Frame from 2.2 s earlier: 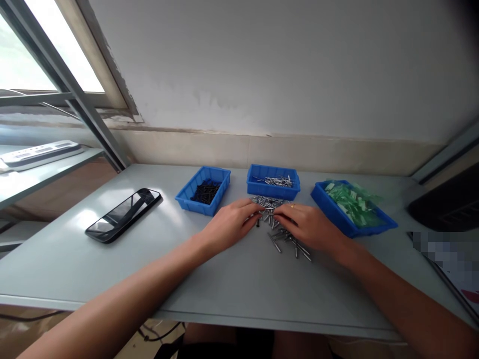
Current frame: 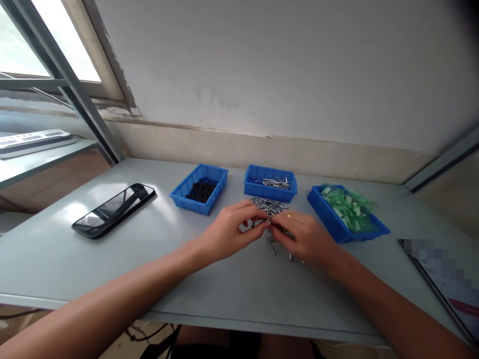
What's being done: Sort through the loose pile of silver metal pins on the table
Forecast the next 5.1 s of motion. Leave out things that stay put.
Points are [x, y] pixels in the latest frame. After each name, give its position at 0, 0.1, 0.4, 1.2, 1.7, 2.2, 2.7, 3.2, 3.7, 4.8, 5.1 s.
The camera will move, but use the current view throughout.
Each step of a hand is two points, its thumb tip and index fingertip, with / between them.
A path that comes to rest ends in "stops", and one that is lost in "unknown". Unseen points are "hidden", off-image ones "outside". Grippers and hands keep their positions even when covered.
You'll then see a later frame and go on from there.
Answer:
left hand: [265, 226]/[269, 225] [264, 227]/[268, 225] [261, 225]/[261, 226] [261, 224]/[265, 222] [264, 222]/[265, 222] [266, 225]/[268, 223] [263, 223]/[262, 223] [264, 224]/[266, 220] [261, 223]/[263, 222] [262, 217]/[261, 220] [265, 225]/[266, 225]
right hand: [272, 228]/[270, 233] [271, 229]/[270, 234] [277, 224]/[270, 213] [270, 230]/[265, 227] [277, 224]/[270, 219] [275, 225]/[267, 222] [275, 226]/[268, 214] [275, 223]/[269, 221] [273, 227]/[268, 222] [274, 224]/[267, 216] [275, 224]/[265, 220]

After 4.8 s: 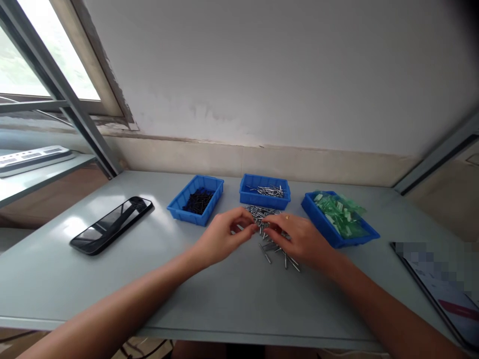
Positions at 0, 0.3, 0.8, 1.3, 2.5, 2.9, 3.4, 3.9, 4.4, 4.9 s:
small black screw: hidden hidden [248, 232] [249, 232] [255, 226] [254, 227] [259, 233] [261, 234] [259, 238] [262, 226]
silver metal pin: [261, 224] [263, 230] [260, 220] [274, 226] [264, 226] [265, 229] hidden hidden hidden [270, 226]
left hand: [257, 227]/[256, 229] [260, 235]/[262, 234] [253, 221]/[254, 222] [253, 237]/[257, 230] [254, 233]/[257, 229] [255, 232]/[258, 227] [259, 236]/[261, 238] [259, 238]/[263, 235] [259, 243]/[261, 244] [257, 231]/[259, 229]
right hand: [268, 233]/[262, 225] [270, 233]/[260, 229] [272, 230]/[267, 226] [276, 227]/[280, 234] [269, 233]/[260, 228] [270, 235]/[265, 232] [269, 237]/[264, 234] [265, 241]/[266, 244] [268, 244]/[263, 243] [275, 231]/[270, 229]

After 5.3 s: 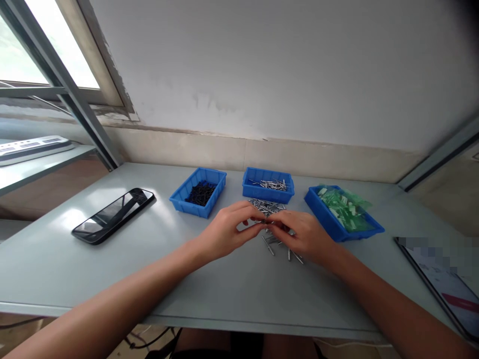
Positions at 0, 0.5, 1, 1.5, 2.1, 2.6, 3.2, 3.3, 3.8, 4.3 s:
small black screw: [266, 221] [264, 219] [266, 219] [263, 222] [266, 218] [265, 218] [273, 217] [277, 215] [269, 224] [270, 219]
left hand: [265, 227]/[267, 224] [263, 224]/[266, 224] [265, 224]/[267, 220] [263, 223]/[263, 227] [265, 225]/[265, 222] [263, 219]/[263, 221] [265, 221]/[265, 211] [266, 222]/[267, 217] [269, 227]/[269, 231] [267, 225]/[269, 228]
right hand: [272, 227]/[267, 226] [276, 227]/[264, 220] [277, 226]/[273, 223] [272, 232]/[269, 229] [277, 224]/[269, 221] [274, 228]/[264, 221] [279, 225]/[273, 221] [281, 223]/[277, 220] [277, 229]/[271, 225] [280, 223]/[275, 220]

